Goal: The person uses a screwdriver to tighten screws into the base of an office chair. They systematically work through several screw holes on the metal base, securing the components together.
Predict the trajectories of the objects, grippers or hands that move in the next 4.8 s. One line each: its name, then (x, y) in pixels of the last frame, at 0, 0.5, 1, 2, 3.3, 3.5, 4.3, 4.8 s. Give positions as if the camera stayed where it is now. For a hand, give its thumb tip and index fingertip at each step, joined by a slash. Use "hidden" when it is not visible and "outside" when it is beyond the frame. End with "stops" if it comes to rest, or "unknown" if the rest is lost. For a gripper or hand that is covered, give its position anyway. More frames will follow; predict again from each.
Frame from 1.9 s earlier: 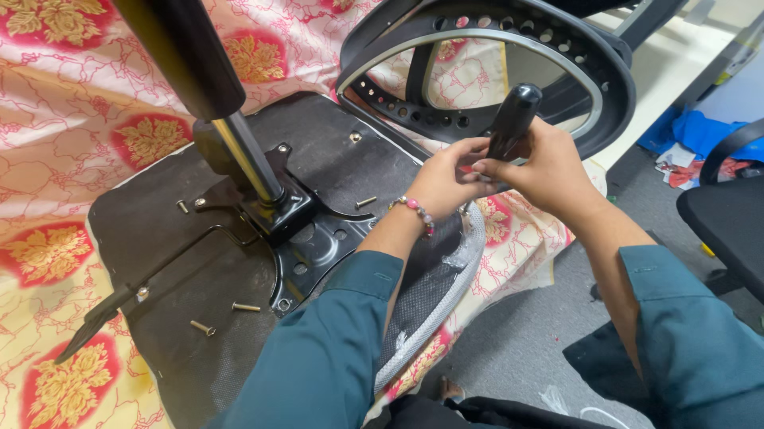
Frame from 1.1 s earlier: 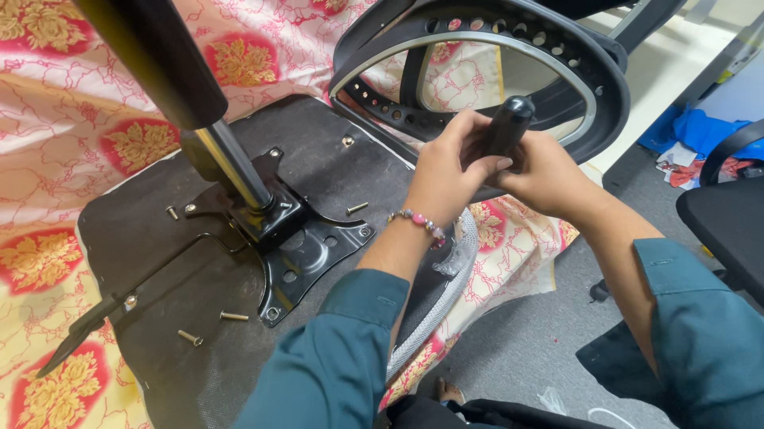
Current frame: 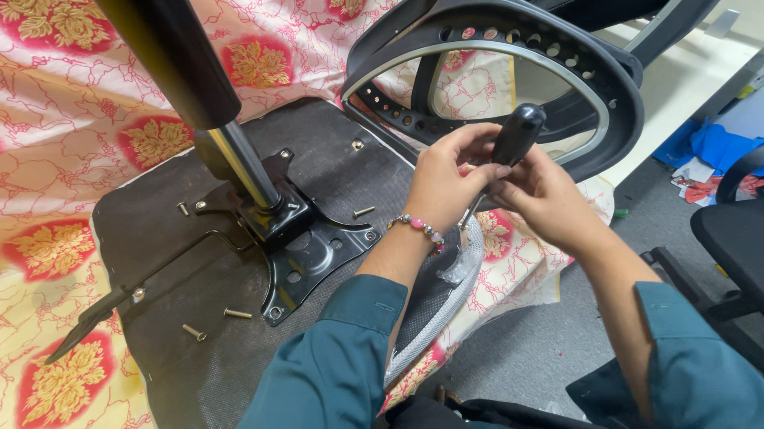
black-handled screwdriver: (506, 151) (501, 148) (495, 149) (491, 144) (490, 148) (485, 149) (479, 155) (490, 148)
left hand: (502, 173)/(500, 132) (506, 176)/(498, 125) (503, 173)/(487, 138) (506, 167)/(488, 136) (482, 178)/(472, 165) (484, 180)/(467, 165) (494, 194)/(475, 178) (479, 184)/(479, 173)
right hand: (494, 186)/(491, 146) (495, 175)/(489, 142) (493, 168)/(479, 164) (522, 163)/(489, 144) (515, 147)/(476, 150) (508, 148)/(474, 148) (517, 151)/(485, 146) (502, 154)/(475, 155)

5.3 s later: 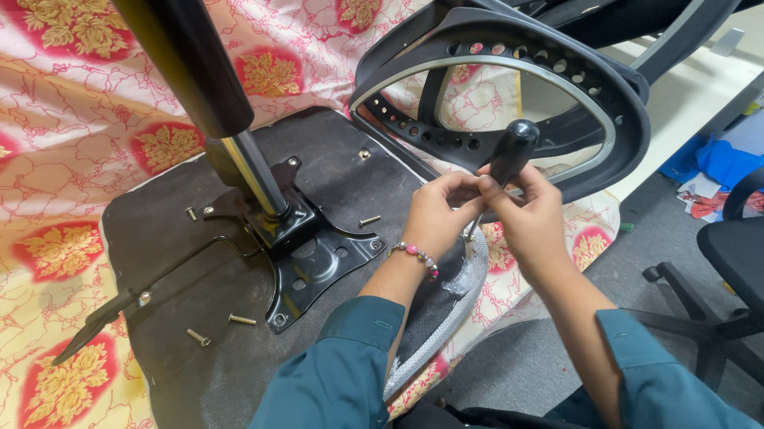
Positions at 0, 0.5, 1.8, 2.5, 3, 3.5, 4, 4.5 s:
black-handled screwdriver: (504, 164) (518, 174) (515, 163) (509, 164) (509, 179) (514, 171) (518, 171) (509, 157)
left hand: (489, 197)/(483, 186) (468, 241)/(470, 221) (469, 239)/(470, 226) stops
right hand: (481, 180)/(484, 168) (499, 182)/(499, 164) (489, 185)/(505, 154) (485, 181)/(515, 153) (481, 181)/(506, 172) (484, 186)/(530, 149) (490, 175)/(523, 156) (493, 173)/(514, 144)

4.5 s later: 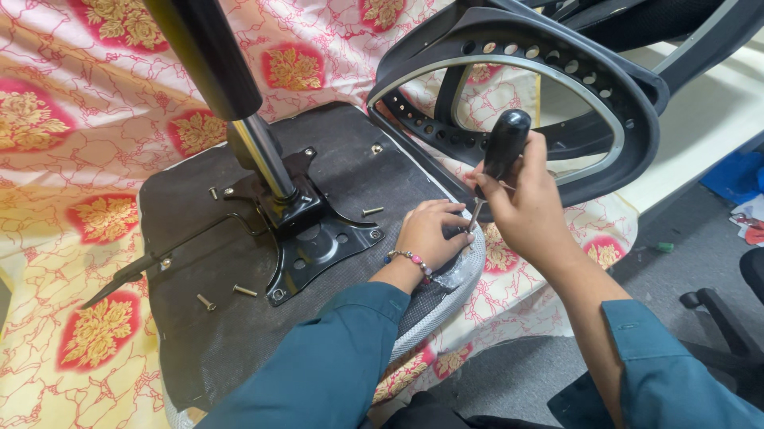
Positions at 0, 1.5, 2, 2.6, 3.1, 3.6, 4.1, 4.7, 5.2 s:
black-handled screwdriver: (498, 158) (495, 155) (511, 147) (522, 161) (485, 143) (478, 150) (479, 156) (495, 148) (495, 149)
right hand: (480, 173)/(505, 146) (486, 149)/(498, 139) (547, 120)/(495, 143) (521, 140)/(502, 165) (474, 143)/(478, 139) (496, 141)/(476, 153) (512, 145)/(472, 158) (504, 154)/(486, 157) (482, 171)/(479, 157)

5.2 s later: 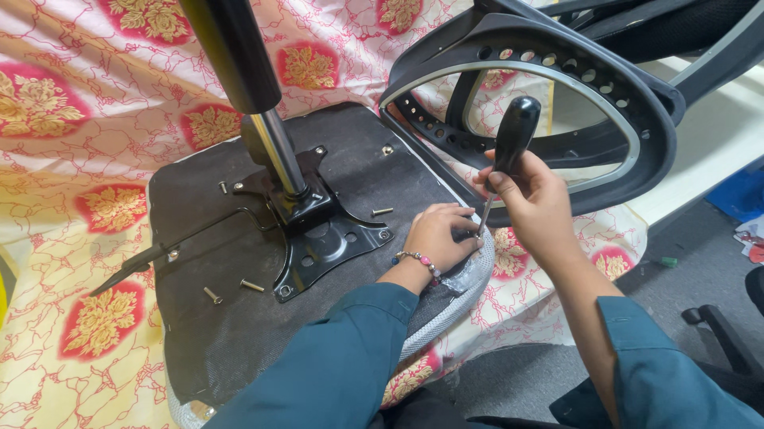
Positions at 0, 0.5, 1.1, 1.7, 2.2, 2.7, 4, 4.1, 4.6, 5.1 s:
black-handled screwdriver: (507, 153) (501, 155) (503, 158) (508, 159) (512, 161) (570, 166) (600, 177) (599, 178) stops
left hand: (479, 245)/(475, 233) (480, 245)/(475, 232) (477, 244)/(474, 232) (478, 243)/(474, 231) (479, 241)/(475, 228) (485, 239)/(481, 231) (492, 240)/(486, 233) (494, 239)/(475, 234) (493, 238)/(492, 230) (488, 236)/(498, 222)
right hand: (494, 174)/(491, 160) (490, 187)/(483, 167) (480, 191)/(486, 168) (481, 168)/(488, 168) (484, 191)/(493, 171) (535, 167)/(544, 166) (569, 166)/(568, 170) (568, 166)/(567, 170) (565, 168)/(563, 172) (565, 171)/(562, 175)

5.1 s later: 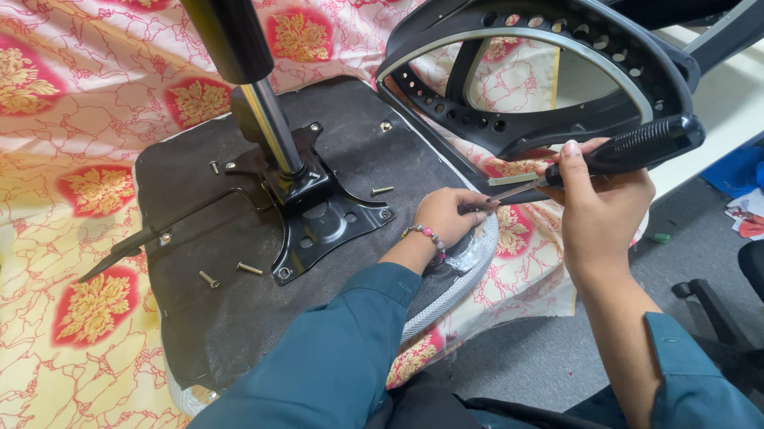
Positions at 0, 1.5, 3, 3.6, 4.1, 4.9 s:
black-handled screwdriver: (599, 158) (573, 165) (585, 169) (562, 168) (513, 139) (514, 137)
left hand: (485, 217)/(496, 203) (494, 217)/(467, 209) (491, 222)/(475, 210) (497, 221)/(465, 213) stops
right hand: (569, 147)/(566, 152) (539, 159)/(548, 159) (552, 158)/(559, 160) (528, 162)/(540, 160) (498, 167)/(514, 118) (491, 142)/(520, 109)

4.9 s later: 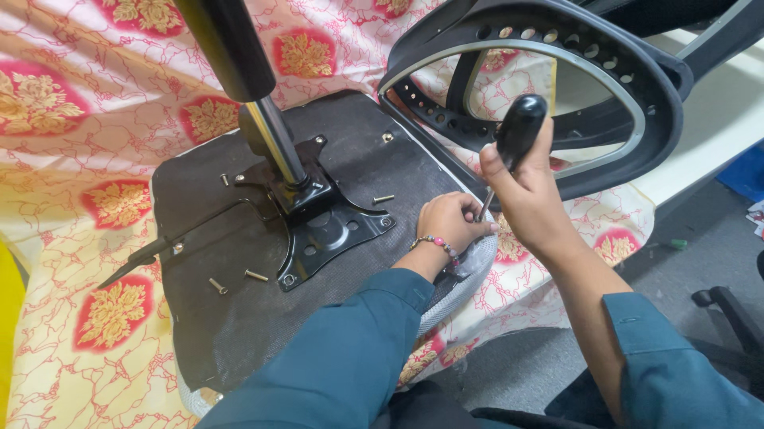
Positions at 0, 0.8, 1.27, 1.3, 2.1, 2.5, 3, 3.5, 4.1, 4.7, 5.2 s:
black-handled screwdriver: (510, 145) (486, 147) (498, 145) (499, 146) (518, 157) (506, 160) (515, 148) (554, 180) (443, 182) (387, 193) (394, 177)
left hand: (494, 232)/(472, 223) (493, 230)/(474, 222) (490, 232)/(478, 221) (490, 231)/(478, 221) (488, 237)/(482, 226) (490, 238)/(479, 230) (489, 235)/(481, 230) (469, 227)/(473, 224) (332, 252)/(335, 240) (271, 267)/(269, 261) (251, 237)/(252, 237)
right hand: (487, 151)/(515, 118) (527, 109)/(479, 127) (522, 114)/(497, 123) (510, 118)/(499, 118) (584, 99)/(513, 136) (524, 130)/(516, 130) (570, 109)/(529, 111) (630, 150)/(585, 139) (475, 146)/(459, 138) (401, 161)/(392, 154) (394, 150)/(393, 140)

